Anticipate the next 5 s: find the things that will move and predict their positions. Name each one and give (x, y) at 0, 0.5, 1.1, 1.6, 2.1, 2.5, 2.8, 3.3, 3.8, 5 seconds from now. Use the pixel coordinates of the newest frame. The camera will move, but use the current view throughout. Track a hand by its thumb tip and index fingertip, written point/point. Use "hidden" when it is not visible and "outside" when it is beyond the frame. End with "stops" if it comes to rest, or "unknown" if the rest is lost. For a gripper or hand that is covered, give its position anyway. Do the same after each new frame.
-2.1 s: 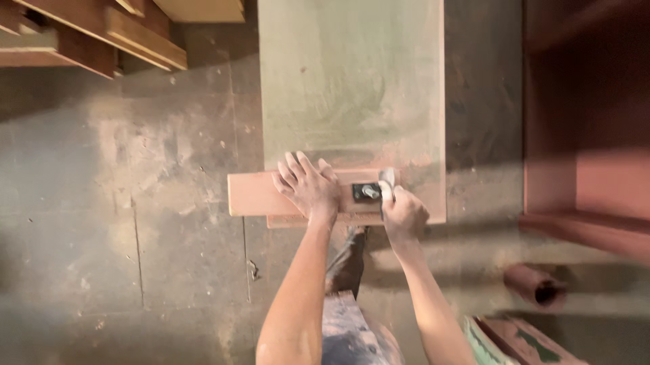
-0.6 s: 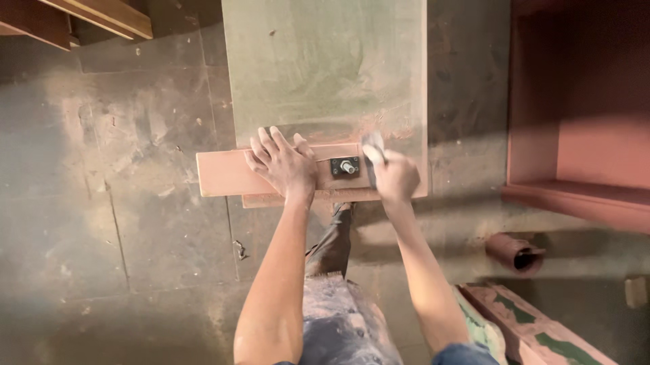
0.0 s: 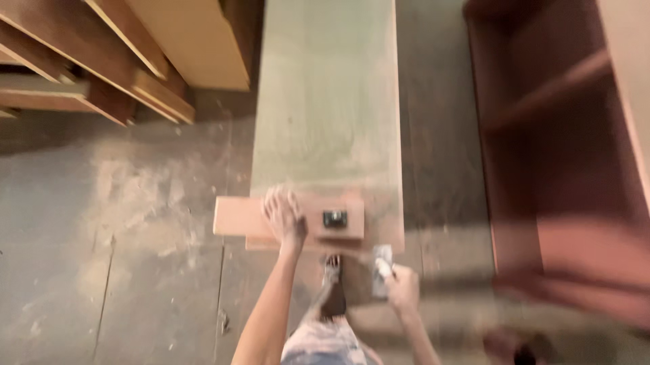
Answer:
small grey piece of sandpaper: (381, 271) (366, 240) (361, 234) (352, 234) (357, 211) (355, 224) (353, 224) (355, 221) (350, 224) (349, 216)
left hand: (294, 197)/(280, 188) (382, 294)/(371, 253) (376, 268)/(360, 239) (364, 257)/(352, 235) (369, 243)/(355, 219) (377, 265)/(355, 231) (377, 256)/(355, 228) (376, 251)/(359, 225) (367, 253)/(354, 225) (366, 243)/(352, 216)
right hand: (382, 266)/(388, 277) (375, 254)/(378, 258) (394, 230)/(395, 234) (386, 237)/(393, 227) (381, 236)/(393, 221) (379, 238)/(391, 223) (380, 236)/(390, 222) (384, 236)/(390, 221) (381, 233)/(386, 218) (383, 230)/(386, 210)

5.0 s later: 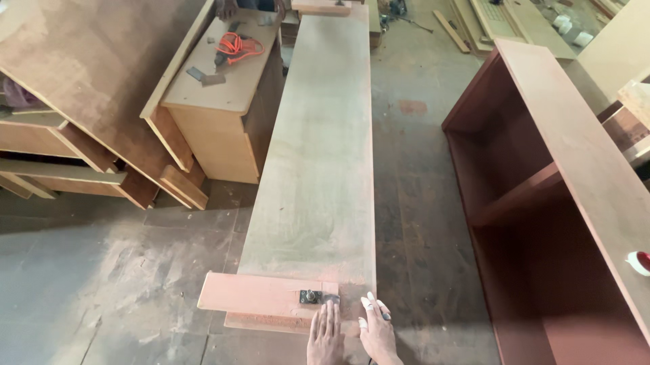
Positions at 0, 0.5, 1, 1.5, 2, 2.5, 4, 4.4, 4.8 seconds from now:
small grey piece of sandpaper: (331, 301) (330, 296) (335, 281) (337, 282) (333, 287) (328, 285) (342, 296) (337, 305) (337, 299)
left hand: (344, 331)/(334, 301) (349, 323)/(335, 292) (349, 301)/(338, 278) (343, 281)/(336, 264) (347, 296)/(337, 279) (345, 313)/(331, 287) (362, 302)/(347, 279) (351, 336)/(341, 303) (352, 335)/(342, 303)
right hand: (361, 320)/(365, 300) (360, 317)/(362, 295) (365, 299)/(364, 281) (359, 268)/(365, 255) (327, 235)/(321, 220) (318, 242)/(318, 227) (356, 302)/(376, 277) (356, 316)/(375, 292) (356, 325)/(376, 302)

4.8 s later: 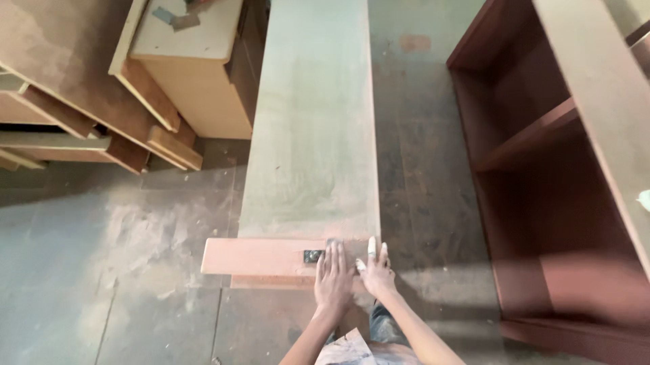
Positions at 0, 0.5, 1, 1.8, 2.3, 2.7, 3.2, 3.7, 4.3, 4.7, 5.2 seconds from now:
small grey piece of sandpaper: (334, 244) (336, 260) (338, 267) (337, 242) (340, 248) (338, 250) (328, 270) (296, 272) (285, 272) (298, 278) (278, 270)
left hand: (353, 275)/(339, 248) (358, 291)/(341, 264) (359, 288)/(342, 261) (357, 266)/(340, 242) (358, 274)/(342, 249) (354, 277)/(339, 250) (320, 300)/(330, 270) (280, 297)/(297, 268) (267, 294)/(275, 264) (284, 304)/(290, 274) (262, 290)/(269, 263)
right hand: (358, 263)/(375, 238) (358, 267)/(375, 243) (360, 268)/(376, 244) (358, 269)/(373, 245) (358, 264)/(374, 241) (355, 263)/(371, 241) (355, 264)/(370, 241) (357, 268)/(374, 245) (358, 271)/(374, 250) (357, 273)/(372, 252) (360, 276)/(376, 254)

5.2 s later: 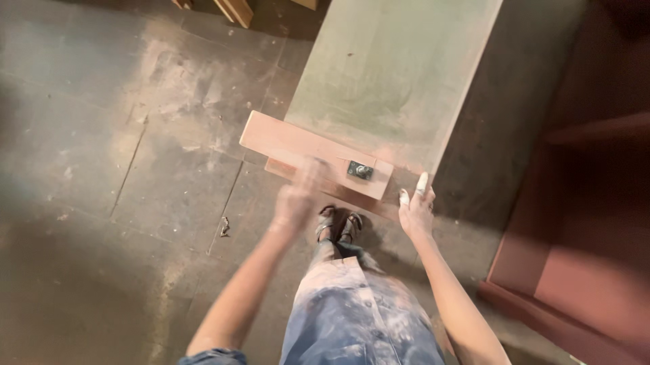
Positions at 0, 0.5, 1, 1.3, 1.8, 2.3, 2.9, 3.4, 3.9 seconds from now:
small grey piece of sandpaper: (316, 167) (249, 155) (276, 160) (292, 150) (311, 162) (352, 183) (321, 171) (310, 166) (307, 168)
left hand: (296, 184)/(307, 158) (271, 186)/(272, 157) (313, 187)/(291, 156) (325, 186)/(308, 155) (346, 192)/(329, 162) (366, 230)/(355, 182) (349, 213)/(330, 170) (344, 210)/(322, 167) (346, 208)/(319, 169)
right hand: (402, 190)/(428, 171) (413, 183)/(440, 178) (416, 176)/(445, 173) (421, 176)/(450, 173) (422, 177)/(452, 173) (418, 177)/(449, 173) (421, 180)/(451, 177) stops

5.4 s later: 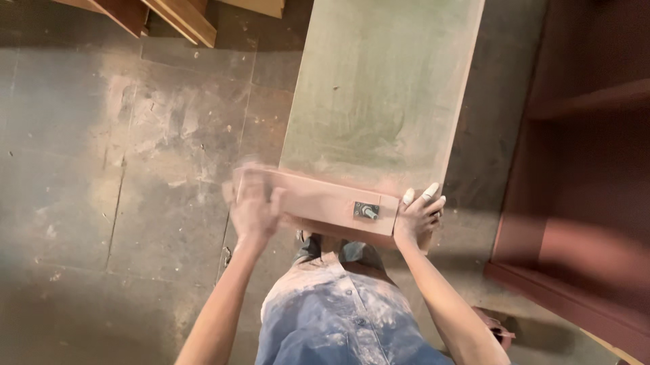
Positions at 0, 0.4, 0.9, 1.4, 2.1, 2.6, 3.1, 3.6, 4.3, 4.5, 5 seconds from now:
small grey piece of sandpaper: (249, 167) (267, 163) (255, 166) (303, 185) (281, 188) (273, 190) (246, 174) (227, 164) (255, 176) (247, 167) (249, 178)
left hand: (301, 197)/(274, 172) (304, 201)/(285, 170) (308, 198)/(280, 170) (323, 220)/(301, 188) (310, 211)/(280, 186) (302, 209)/(271, 187) (291, 189)/(253, 175) (285, 179)/(247, 165) (295, 194)/(262, 174) (289, 185)/(253, 167) (296, 189)/(258, 175)

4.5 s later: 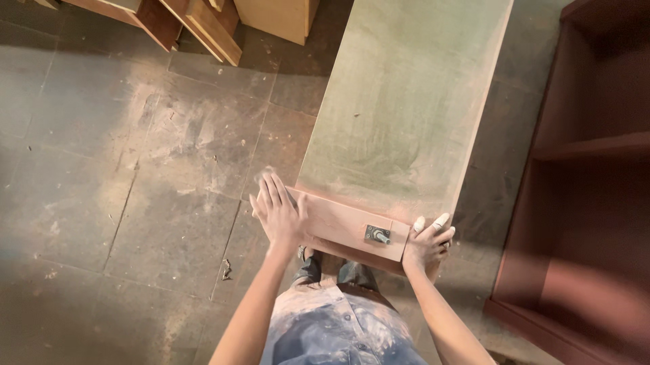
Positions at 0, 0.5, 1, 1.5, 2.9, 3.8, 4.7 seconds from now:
small grey piece of sandpaper: (267, 176) (268, 187) (274, 187) (267, 196) (253, 213) (277, 218) hidden
left hand: (305, 198)/(272, 177) (312, 202)/(276, 185) (323, 204)/(287, 189) (307, 202)/(271, 195) (297, 206)/(258, 212) (318, 214)/(283, 215) (353, 231)/(320, 214)
right hand: (420, 219)/(448, 216) (419, 220)/(448, 217) (423, 225)/(452, 223) (424, 231)/(455, 229) (424, 237)/(457, 234) (444, 240)/(475, 241) (452, 240)/(481, 242)

